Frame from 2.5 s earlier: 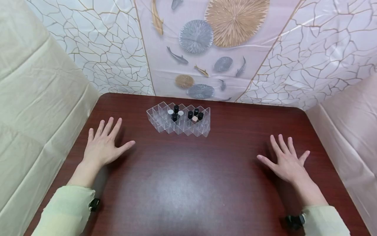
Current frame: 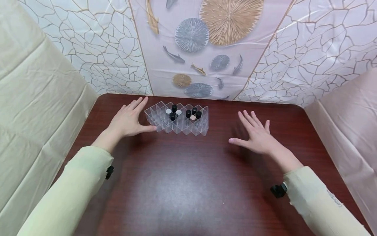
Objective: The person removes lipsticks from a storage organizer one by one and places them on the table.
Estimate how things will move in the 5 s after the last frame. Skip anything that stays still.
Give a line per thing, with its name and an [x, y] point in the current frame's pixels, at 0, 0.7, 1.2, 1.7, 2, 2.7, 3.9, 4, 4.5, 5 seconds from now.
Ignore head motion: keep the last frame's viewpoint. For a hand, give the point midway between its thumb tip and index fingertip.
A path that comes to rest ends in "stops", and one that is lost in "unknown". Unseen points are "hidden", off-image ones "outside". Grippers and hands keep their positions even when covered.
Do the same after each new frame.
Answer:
left hand: [156, 113] [165, 109] [170, 110] [172, 112] stops
right hand: [237, 125] [219, 117] [211, 116] [208, 115] stops

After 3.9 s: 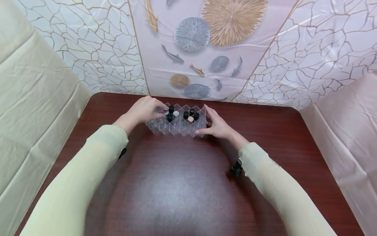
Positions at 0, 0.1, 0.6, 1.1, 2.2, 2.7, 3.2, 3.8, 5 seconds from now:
silver lipstick tube: [166, 115] [166, 114] [166, 114] [166, 113] [164, 106] [154, 118] [150, 133] [143, 142] [142, 145]
left hand: [171, 114] [171, 114] [171, 113] [171, 113] [168, 102] [159, 112] [154, 127] [146, 136] [146, 141]

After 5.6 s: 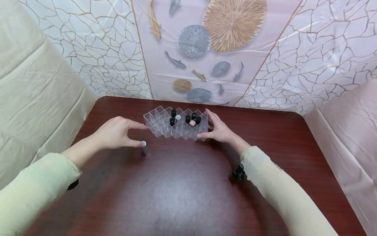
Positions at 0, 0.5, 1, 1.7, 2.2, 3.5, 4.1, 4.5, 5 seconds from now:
left hand: [151, 137] [160, 125] [168, 115] [174, 110] [177, 110] [178, 113] [178, 108] [177, 107] [173, 108]

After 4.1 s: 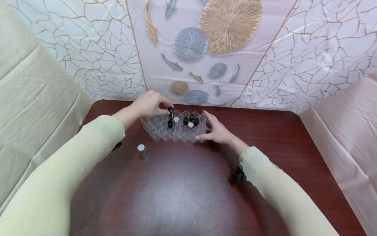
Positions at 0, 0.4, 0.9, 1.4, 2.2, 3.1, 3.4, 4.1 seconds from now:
black lipstick with gold band: [171, 113] [170, 111] [167, 114] [164, 124] [161, 143] [159, 151] stops
left hand: [175, 111] [175, 109] [171, 111] [168, 120] [165, 139] [163, 147] [162, 148] [166, 144]

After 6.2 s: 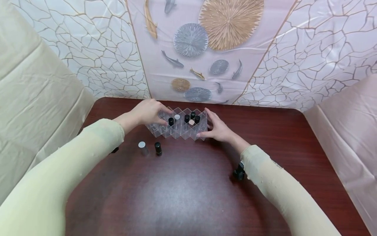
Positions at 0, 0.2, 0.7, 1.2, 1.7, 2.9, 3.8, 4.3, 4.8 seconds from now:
black lipstick tube: [171, 121] [171, 121] [171, 121] [172, 121] [171, 120] [172, 131] [173, 146] [173, 150] [171, 150]
left hand: [174, 120] [173, 121] [175, 122] [175, 121] [175, 118] [175, 127] [176, 142] [176, 146] [175, 147]

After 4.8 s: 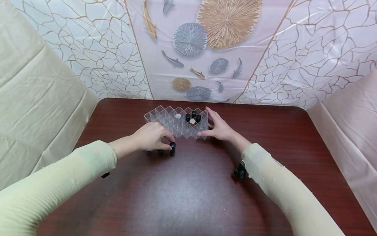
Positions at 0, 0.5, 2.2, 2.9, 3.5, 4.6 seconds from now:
left hand: [176, 146] [175, 146] [182, 115] stops

